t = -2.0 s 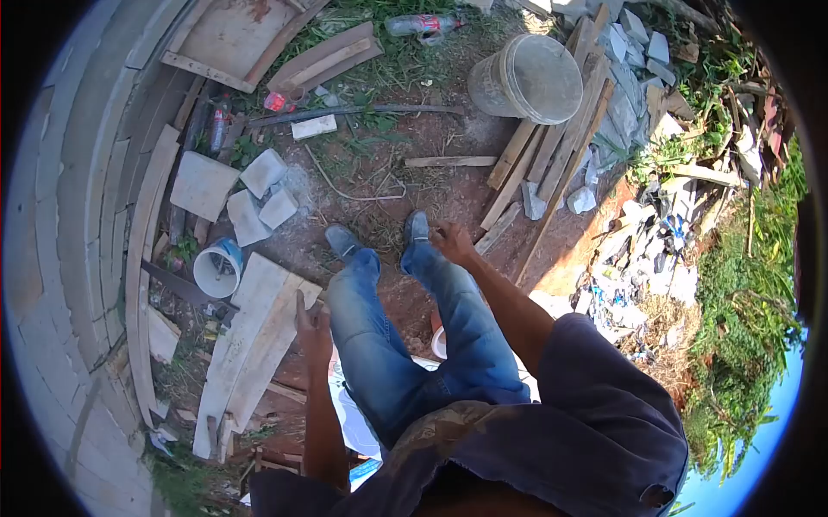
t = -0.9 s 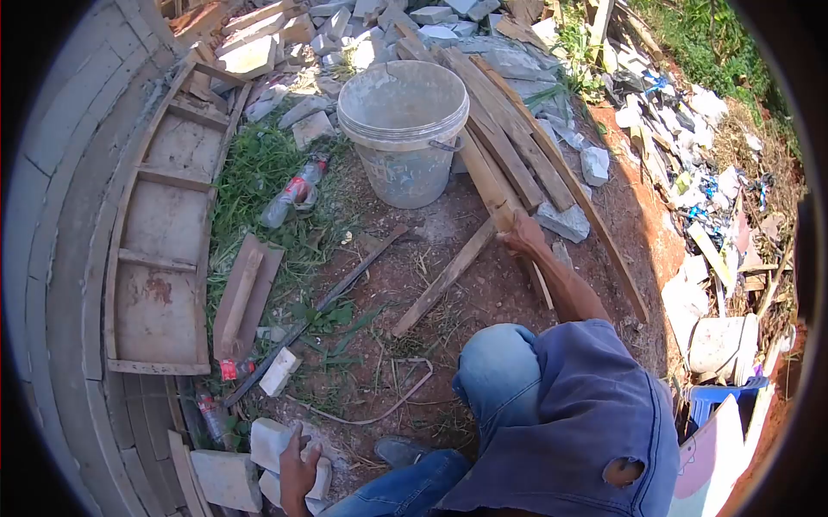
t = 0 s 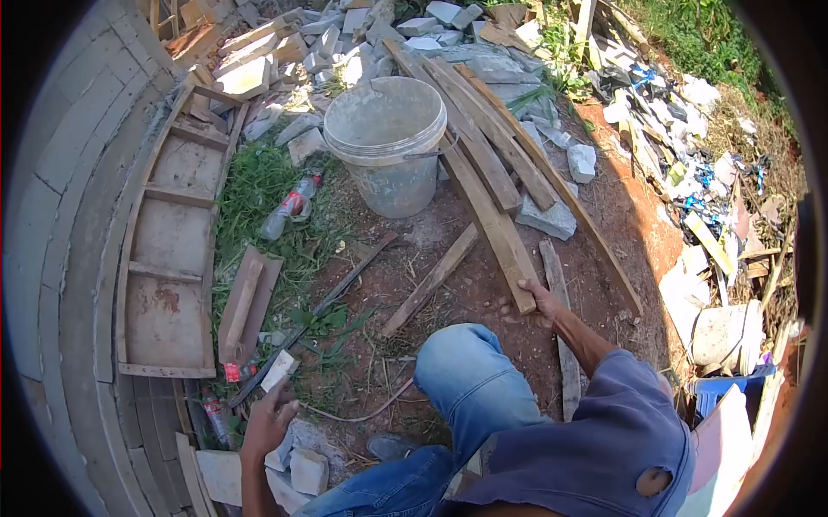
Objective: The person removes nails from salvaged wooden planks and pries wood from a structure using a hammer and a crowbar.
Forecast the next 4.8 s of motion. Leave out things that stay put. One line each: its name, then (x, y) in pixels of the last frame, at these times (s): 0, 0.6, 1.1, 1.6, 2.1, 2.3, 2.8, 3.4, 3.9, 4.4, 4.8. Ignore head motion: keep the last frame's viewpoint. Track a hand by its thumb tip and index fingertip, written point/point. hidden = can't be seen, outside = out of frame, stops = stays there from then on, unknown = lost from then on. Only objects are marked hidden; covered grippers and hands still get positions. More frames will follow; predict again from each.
long wooden plank: (476, 200) (444, 216) (438, 206) (457, 149) outside (366, 37) (272, 415) (315, 514) (333, 487) (329, 472) outside
left hand: (296, 408)/(285, 378) (479, 275)/(460, 269) (482, 328)/(441, 294) (485, 314)/(444, 287) (378, 267)/(333, 222) (296, 294)/(257, 230) (266, 442)/(232, 399) (336, 491)/(284, 471) (365, 511)/(322, 507) (343, 464)/(306, 455) (365, 488)/(328, 481)
right hand: (521, 279)/(506, 283) (493, 251)/(479, 274) (441, 249)/(440, 247) (459, 234)/(457, 223) (460, 166)/(456, 142) (418, 194)/(417, 158) (393, 315)/(347, 305) (381, 348)/(342, 351) (331, 385)/(300, 377) (398, 320)/(396, 307) (401, 299)/(399, 287)

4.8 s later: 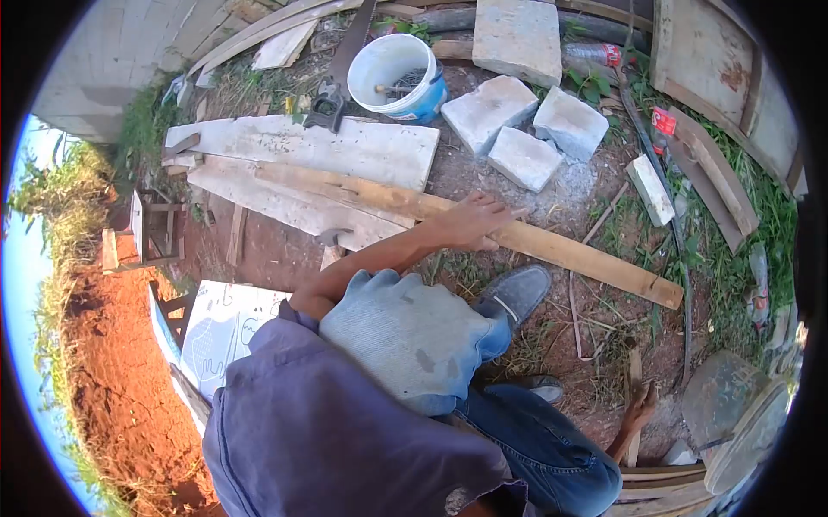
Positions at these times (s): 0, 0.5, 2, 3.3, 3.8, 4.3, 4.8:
long wooden plank: (446, 215) (399, 203) (508, 223) (503, 225) stops
claw hammer with orange and black handle: (333, 248) (333, 248) (704, 281) (672, 297) (675, 290) (641, 347) (663, 323)
left hand: (492, 246)/(523, 207) (406, 239)/(384, 200) (648, 264)/(656, 248) (574, 270)/(609, 234) stops
right hand: (646, 386)/(654, 381) (683, 354)/(689, 346) (743, 260)/(739, 249) (699, 263)/(697, 278) (708, 267)/(702, 278) (651, 354)/(649, 355) (695, 319)/(690, 324)

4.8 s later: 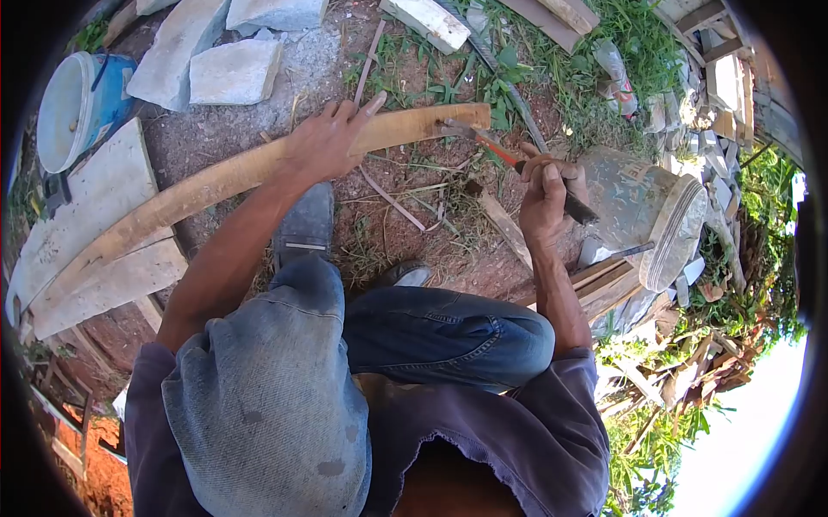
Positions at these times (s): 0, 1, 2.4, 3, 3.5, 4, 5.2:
long wooden plank: (239, 174) (236, 172) (240, 173) (190, 158) (129, 166) (123, 172) (135, 151)
claw hammer with orange and black handle: (505, 156) (512, 97) (545, 182) (524, 150) (482, 127) (490, 141) (323, 40)
left hand: (357, 155)/(380, 93) (359, 150)/(379, 93) (357, 153)/(384, 89) (249, 161)/(242, 77) (180, 144)/(147, 82) (184, 141)/(160, 73) (206, 118)/(173, 56)
right hand: (551, 166)/(544, 171) (549, 44)/(550, 53) (574, 137)/(575, 133) (544, 112)/(542, 123) (499, 138)/(491, 109) (486, 147)/(486, 129) (312, 58)/(339, 44)

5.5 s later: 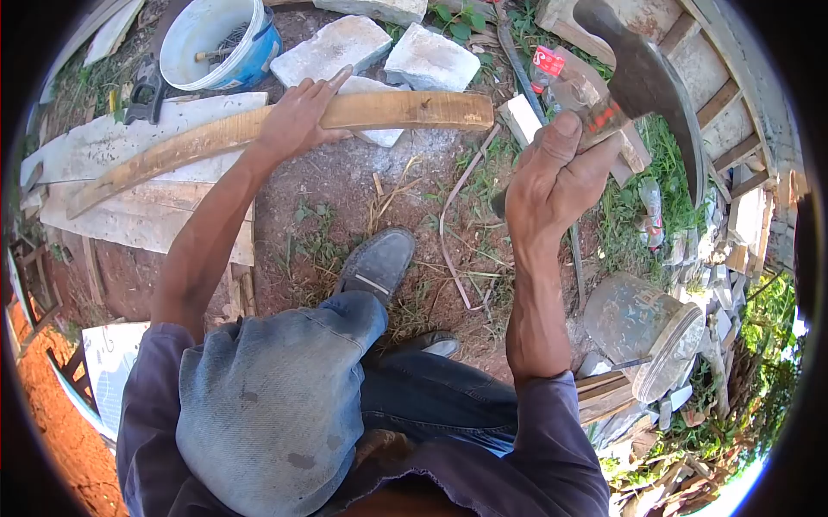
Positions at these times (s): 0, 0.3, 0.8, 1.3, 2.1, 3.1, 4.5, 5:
long wooden plank: (261, 125) (256, 128) (254, 127) (250, 128) (251, 126) (250, 126) (237, 131) (258, 128)
claw hammer with orange and black handle: (598, 123) (517, 114) (584, 57) (493, 88) (489, 108) (487, 108) (511, 230) (529, 267)
left hand: (344, 135)/(346, 66) (345, 130)/(345, 65) (345, 133)/(346, 67) (344, 134)/(348, 66) (348, 128)/(352, 61) (349, 130)/(353, 66) (341, 136)/(344, 75) (325, 144)/(325, 77)
right hand: (541, 112)/(553, 121) (496, 119)/(510, 125) (543, 47)/(541, 72) (500, 94)/(512, 102) (485, 125)/(498, 126) (479, 121)/(486, 127) (507, 233)/(514, 232) (525, 268)/(524, 270)

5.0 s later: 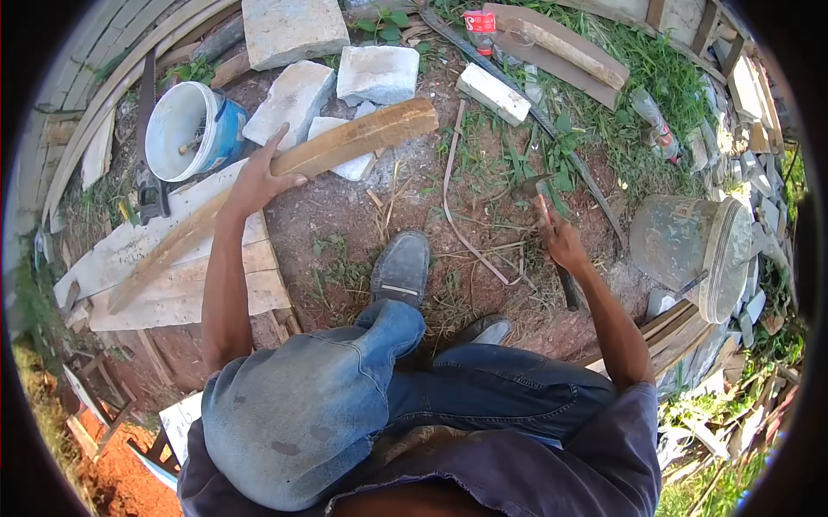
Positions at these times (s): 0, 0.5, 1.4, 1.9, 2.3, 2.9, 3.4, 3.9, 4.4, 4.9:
long wooden plank: (246, 189) (270, 172) (278, 163) (281, 164) (284, 187) (272, 179) (278, 187) (282, 184) (290, 184) (295, 182)
claw hammer with orange and black handle: (546, 222) (549, 166) (505, 149) (518, 148) (571, 140) (514, 137) (497, 141) (539, 94) (606, 109) (613, 137)
left hand: (305, 181)/(284, 126) (301, 176)/(289, 128) (295, 152)/(280, 123) (364, 137)/(356, 84) (359, 170)/(376, 118) (370, 158)/(362, 98) (376, 171)/(365, 106) (379, 169)/(366, 103) (380, 173)/(368, 111) (377, 173)/(366, 112)
right hand: (542, 224)/(543, 227) (546, 176)/(544, 160) (502, 146)/(497, 144) (516, 152)/(515, 131) (567, 160)/(569, 154) (521, 153)/(522, 141) (512, 148)/(501, 120) (528, 125)/(531, 88) (590, 118)/(587, 93) (559, 131)/(547, 120)

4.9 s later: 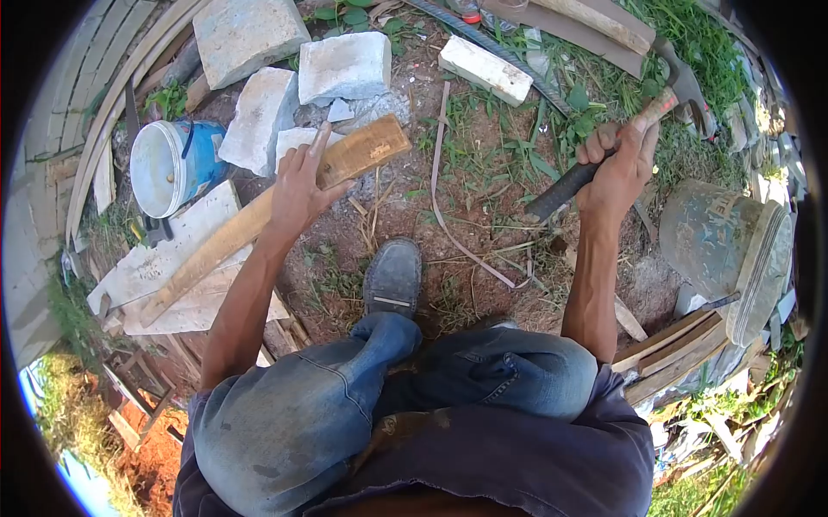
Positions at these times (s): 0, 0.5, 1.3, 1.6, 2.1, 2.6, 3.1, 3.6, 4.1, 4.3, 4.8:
long wooden plank: (259, 216) (255, 217) (256, 216) (254, 218) (254, 224) (229, 239) (217, 247) hidden hidden (196, 284) (257, 215)
claw hammer with orange and black handle: (634, 129) (524, 130) (481, 150) (641, 146) (458, 185) (482, 198) (495, 225) stops
left hand: (348, 187)/(322, 123) (349, 189)/(324, 125) (346, 194)/(321, 129) (347, 191)/(321, 127) (347, 191)/(320, 129) (339, 203)/(307, 141) (228, 261)/(186, 226) unknown
right hand: (557, 125)/(544, 107) (529, 139)/(526, 129) (537, 148)/(537, 131) (551, 131)/(548, 115) (493, 176)/(501, 149) (478, 208)/(480, 195) (574, 188)/(581, 169) (315, 308)/(292, 192) (268, 403)/(109, 309) (318, 334)/(327, 250) (299, 180)/(316, 148)

